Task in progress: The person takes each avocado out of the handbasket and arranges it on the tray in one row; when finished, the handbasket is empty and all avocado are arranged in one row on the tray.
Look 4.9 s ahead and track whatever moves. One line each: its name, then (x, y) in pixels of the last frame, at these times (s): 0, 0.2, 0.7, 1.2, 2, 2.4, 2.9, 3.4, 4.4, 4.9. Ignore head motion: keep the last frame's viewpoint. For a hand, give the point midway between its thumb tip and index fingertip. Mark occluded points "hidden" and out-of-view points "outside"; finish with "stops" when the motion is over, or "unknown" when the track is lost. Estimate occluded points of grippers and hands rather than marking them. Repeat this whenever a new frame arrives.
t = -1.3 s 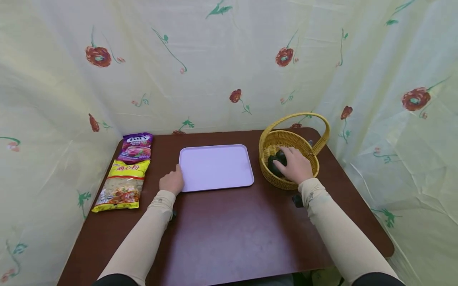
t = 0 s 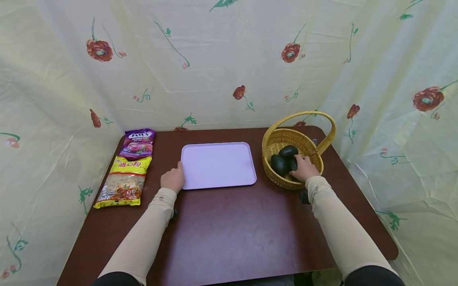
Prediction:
dark green avocado: (293, 164) (293, 164) (293, 164) (294, 162) (292, 158) (290, 158) (287, 157) (283, 158) (271, 160) (263, 161)
right hand: (293, 164) (293, 164) (293, 163) (293, 162) (292, 158) (290, 157) (287, 155) (281, 155) (268, 159) (261, 160)

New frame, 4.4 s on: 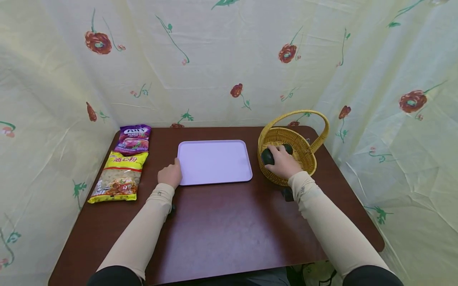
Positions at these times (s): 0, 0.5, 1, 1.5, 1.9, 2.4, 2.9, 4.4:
dark green avocado: (268, 156) (260, 158) (250, 158) (244, 158) stops
right hand: (265, 155) (258, 157) (247, 157) (241, 156) stops

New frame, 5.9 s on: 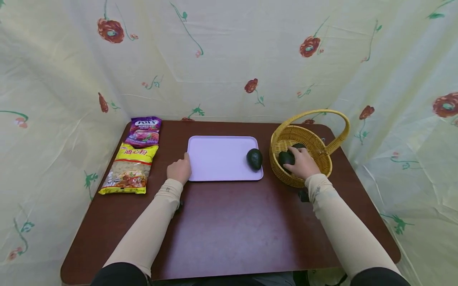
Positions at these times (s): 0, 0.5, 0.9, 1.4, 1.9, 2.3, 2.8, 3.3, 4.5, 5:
dark green avocado: (286, 160) (285, 159) (284, 159) (284, 159) (284, 159) (286, 159) (288, 157) (290, 156) (267, 158) (249, 155)
right hand: (286, 156) (284, 158) (283, 158) (283, 159) (283, 159) (284, 158) (286, 157) (288, 155) (263, 158) (246, 155)

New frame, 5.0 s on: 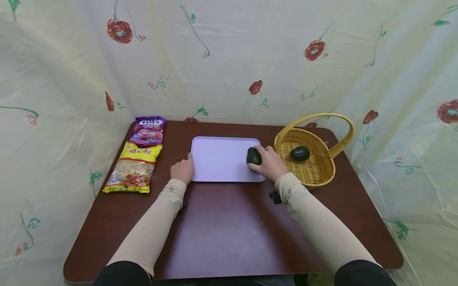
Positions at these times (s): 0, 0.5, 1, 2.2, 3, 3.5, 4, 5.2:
dark green avocado: (253, 156) (242, 155) (236, 156) (235, 158) (237, 158) stops
right hand: (250, 156) (238, 154) (233, 155) (231, 158) (234, 155) (247, 156) (265, 159) (297, 155)

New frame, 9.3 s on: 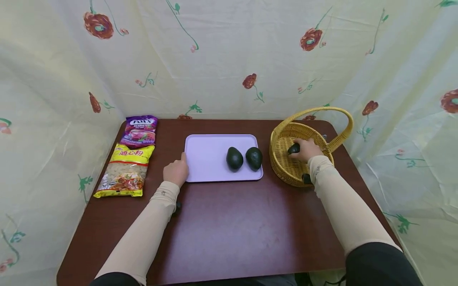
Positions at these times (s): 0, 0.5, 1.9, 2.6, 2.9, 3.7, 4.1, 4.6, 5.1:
dark green avocado: (294, 149) (296, 149) (279, 157) (252, 154) (242, 153) (217, 154) (214, 155) stops
right hand: (292, 148) (292, 149) (272, 157) (245, 155) (235, 154) (211, 157) (208, 158) stops

